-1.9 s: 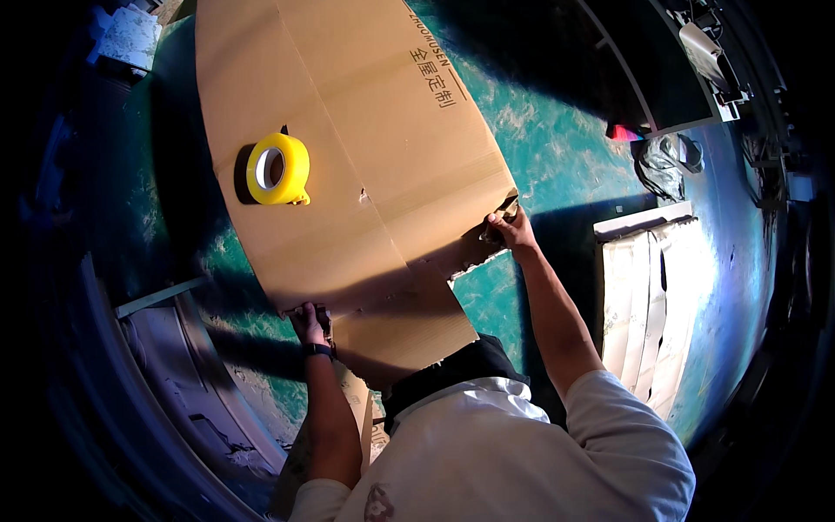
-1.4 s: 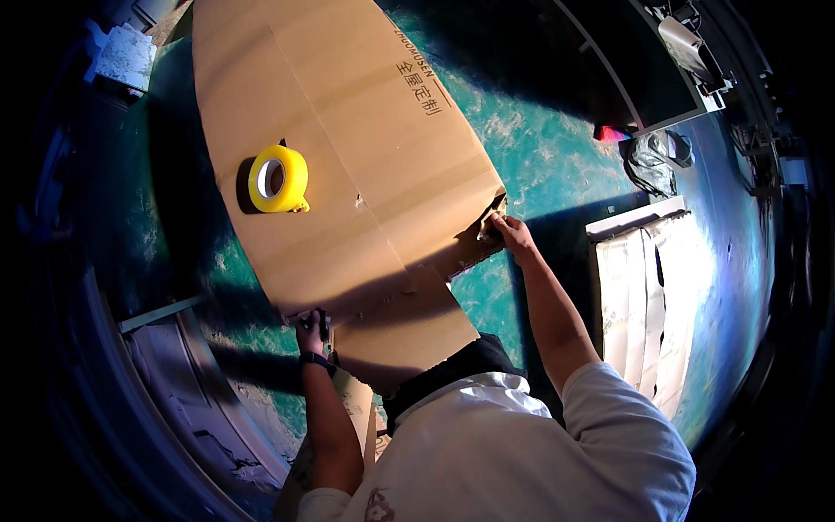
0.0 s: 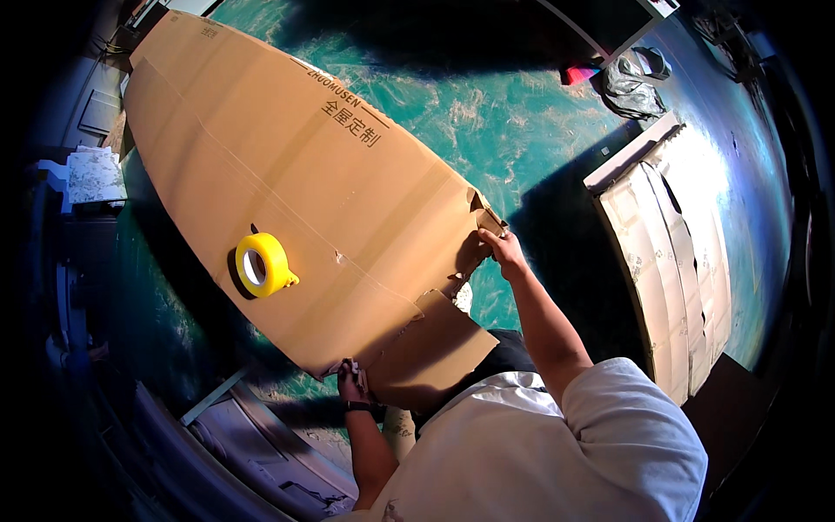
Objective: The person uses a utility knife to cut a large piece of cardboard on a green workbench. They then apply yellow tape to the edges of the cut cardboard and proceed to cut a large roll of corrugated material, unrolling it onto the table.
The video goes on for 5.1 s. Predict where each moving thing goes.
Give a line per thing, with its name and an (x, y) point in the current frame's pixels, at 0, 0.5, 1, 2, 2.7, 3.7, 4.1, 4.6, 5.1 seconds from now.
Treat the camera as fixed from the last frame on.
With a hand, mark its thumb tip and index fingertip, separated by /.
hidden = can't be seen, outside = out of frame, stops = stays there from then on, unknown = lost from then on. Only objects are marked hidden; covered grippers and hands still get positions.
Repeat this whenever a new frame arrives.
yellow tape roll: (262, 265) (262, 265) (262, 265) (262, 265) (251, 247) (323, 253) (344, 232) (327, 257) (362, 236)
large printed cardboard wrapping: (300, 202) (309, 194) (317, 191) (273, 165) (268, 172) (239, 122) stops
left hand: (341, 363)/(346, 360) (348, 377)/(347, 363) (327, 360)/(350, 344) (306, 336)/(340, 338) (284, 286)/(268, 258) (374, 269)/(352, 247) (387, 240)/(364, 219) (364, 277)/(349, 240) (362, 218)/(374, 221)
right hand: (483, 230)/(484, 235) (489, 223)/(482, 220) (468, 198)/(470, 198) (503, 180)/(493, 179) (491, 177)/(478, 184) (336, 212)/(347, 207) (359, 193)/(363, 188) (364, 205)/(358, 205) (416, 215)/(422, 207)

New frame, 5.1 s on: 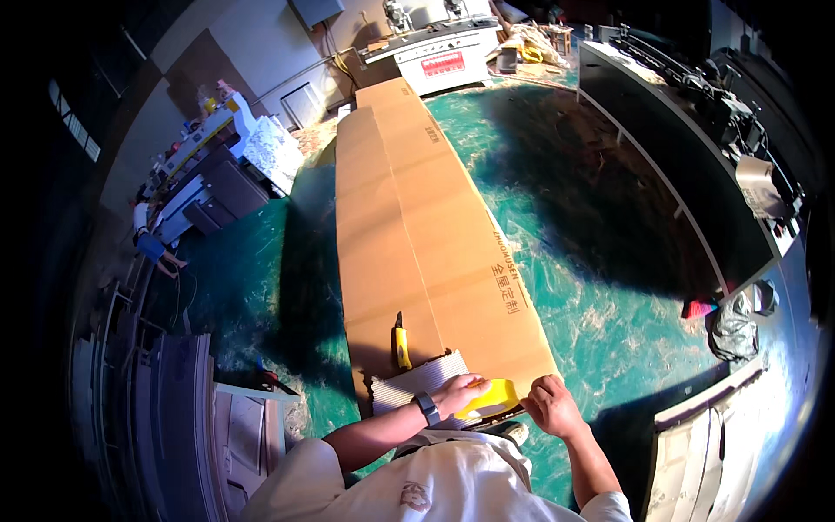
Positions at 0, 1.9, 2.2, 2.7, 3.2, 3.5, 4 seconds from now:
yellow tape roll: (487, 397) (468, 251) (472, 260) (481, 271) (467, 293) (459, 298) (454, 297)
yellow and black utility knife: (402, 343) (402, 343) (445, 338) (513, 326) (501, 340) (498, 336) (496, 333)
left hand: (491, 384)/(495, 388) (500, 282)/(498, 276) (501, 283)/(496, 281) (502, 290)/(499, 289) (493, 309)/(493, 304) (492, 319)/(489, 314) (491, 316)/(489, 310)
right hand: (524, 402)/(531, 399) (490, 313)/(490, 321) (402, 325)/(407, 319) (520, 308)/(522, 321) (507, 313)/(511, 319) (503, 309)/(503, 313) (509, 304)/(508, 312)

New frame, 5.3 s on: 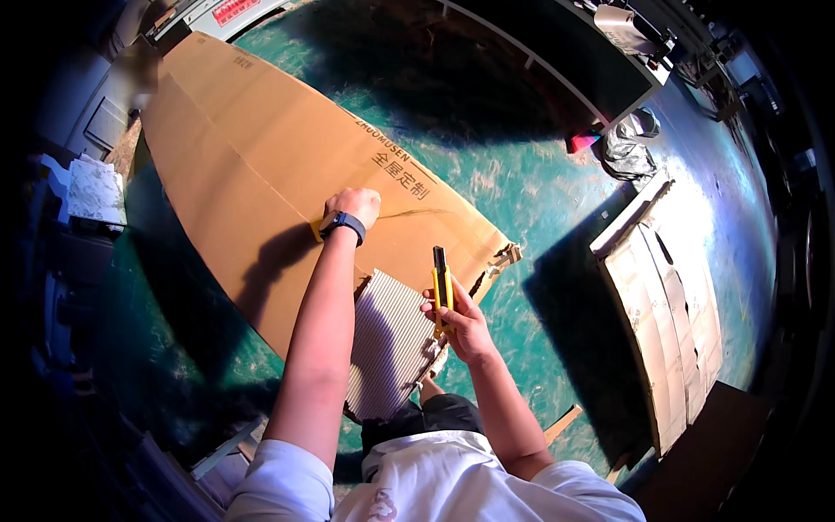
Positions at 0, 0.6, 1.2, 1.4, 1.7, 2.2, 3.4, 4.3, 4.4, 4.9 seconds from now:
yellow tape roll: (326, 226) (327, 228) (351, 267) (377, 311) (463, 376) (257, 251) (285, 275) (370, 466) (293, 417) (208, 256)
yellow and black utility knife: (441, 290) (427, 215) (414, 199) (414, 199) (414, 199) (414, 199) (327, 257) (316, 235) stops
left hand: (375, 199)/(374, 206) (379, 201)/(377, 207) (352, 252)/(360, 247) (386, 312)/(390, 276) (468, 405)/(469, 374) (305, 269)/(287, 246) (288, 260)/(296, 250) (361, 482)/(375, 458) (284, 433)/(295, 415) (256, 287)/(241, 265)
right hand: (442, 302)/(444, 272) (431, 227)/(435, 228) (381, 243)/(375, 241) (449, 291)/(452, 295) (436, 356)/(436, 355) (443, 400)/(433, 397) (332, 253)/(341, 255) (360, 370)/(352, 367) (329, 355)/(321, 354) (295, 369)/(327, 361)

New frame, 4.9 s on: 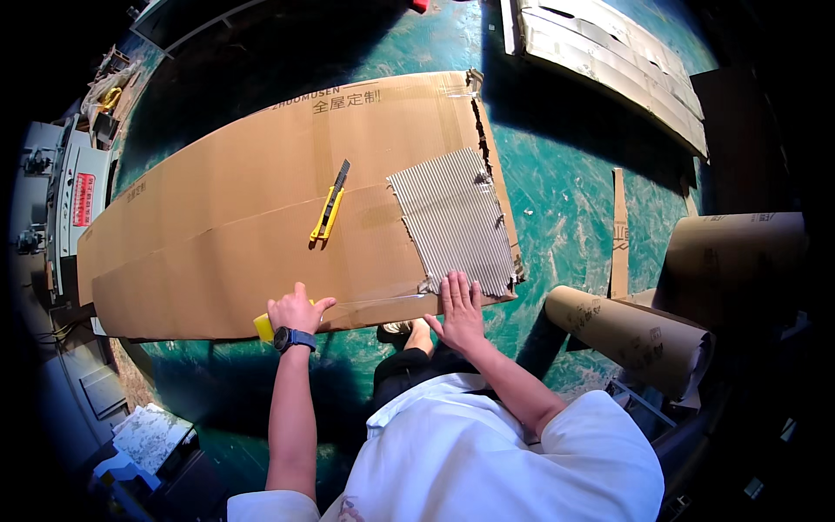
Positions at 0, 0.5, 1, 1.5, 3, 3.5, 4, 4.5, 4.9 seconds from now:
yellow tape roll: (271, 326) (294, 326) (311, 322) (346, 291) (223, 342) (195, 393) (136, 342) (122, 308) (143, 305)
yellow and black utility knife: (330, 205) (327, 209) (390, 295) (404, 331) (456, 304) (240, 331) (159, 289) stops
left hand: (330, 300)/(301, 300) (334, 304)/(328, 306) (336, 305)/(336, 306) (362, 300)/(361, 296) (208, 320)/(218, 317) (182, 382)/(186, 376) (122, 337)/(126, 328) (117, 314)/(123, 308) (143, 340)/(140, 321)
right hand: (427, 318)/(441, 282) (329, 191)/(350, 154) (361, 268)/(375, 277) (382, 291)/(386, 294) (478, 264)/(466, 271) (249, 296)/(249, 302) (118, 337)/(124, 326) (125, 195)/(127, 189) (112, 212)/(119, 201)

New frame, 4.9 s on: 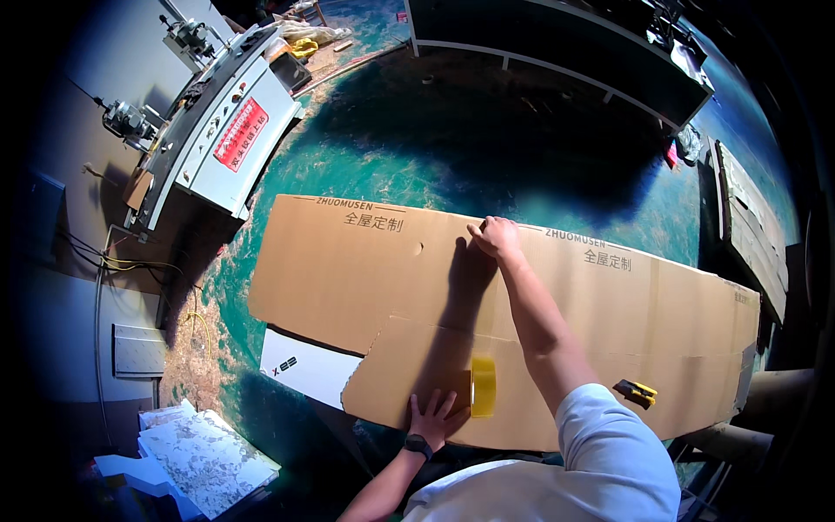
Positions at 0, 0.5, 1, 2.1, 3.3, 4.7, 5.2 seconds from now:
yellow tape roll: (481, 388) (475, 375) (446, 443) (443, 461) (450, 449) (287, 520) (250, 515)
large printed cardboard wrapping: (502, 326) (502, 326) (502, 326) (502, 326) (502, 326) (492, 308) (480, 336)
left hand: (452, 433)/(467, 410) (441, 444)/(452, 418) (425, 424)/(454, 385) (464, 440)/(449, 408) (443, 432)/(439, 424) (272, 506)/(275, 503) (247, 505)/(249, 501)
right hand: (475, 225)/(491, 217) (483, 369)/(484, 377) (447, 440)/(451, 448) (493, 441)/(487, 441) (472, 439)/(476, 437) (391, 468)/(391, 457) (355, 455)/(354, 455)

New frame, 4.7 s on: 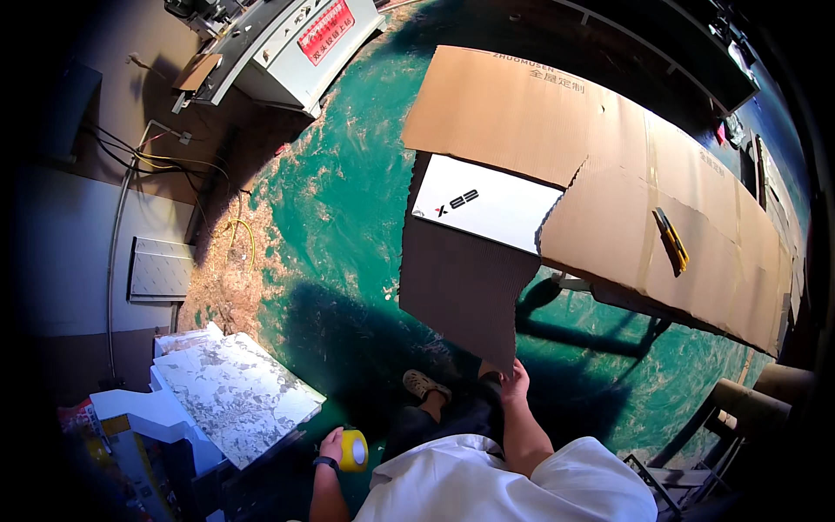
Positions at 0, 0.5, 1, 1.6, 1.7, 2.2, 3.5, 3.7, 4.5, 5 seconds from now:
yellow tape roll: (352, 450) (293, 448) (331, 404) (362, 335) (367, 305) (462, 186) (518, 161) (528, 152) (506, 194) (482, 260)
large printed cardboard wrapping: (633, 189) (636, 202) (651, 213) (631, 188) (643, 179) (606, 193) (603, 176) stops
left hand: (337, 431)/(339, 427) (294, 432)/(295, 427) (335, 388)/(337, 382) (370, 322)/(372, 311) (371, 292)/(377, 283) (459, 184)/(467, 182) (545, 93)/(540, 95) (557, 84)/(542, 100) (457, 228)/(491, 196) (470, 265)/(489, 226)
right hand: (513, 365)/(508, 353) (469, 350)/(464, 352) (450, 366)/(441, 370) (465, 340)/(452, 348) (504, 243)/(490, 251) (531, 153)/(521, 152) (503, 164)/(514, 181) (520, 154)/(526, 177) (505, 186)/(509, 208) (475, 252)/(488, 254)

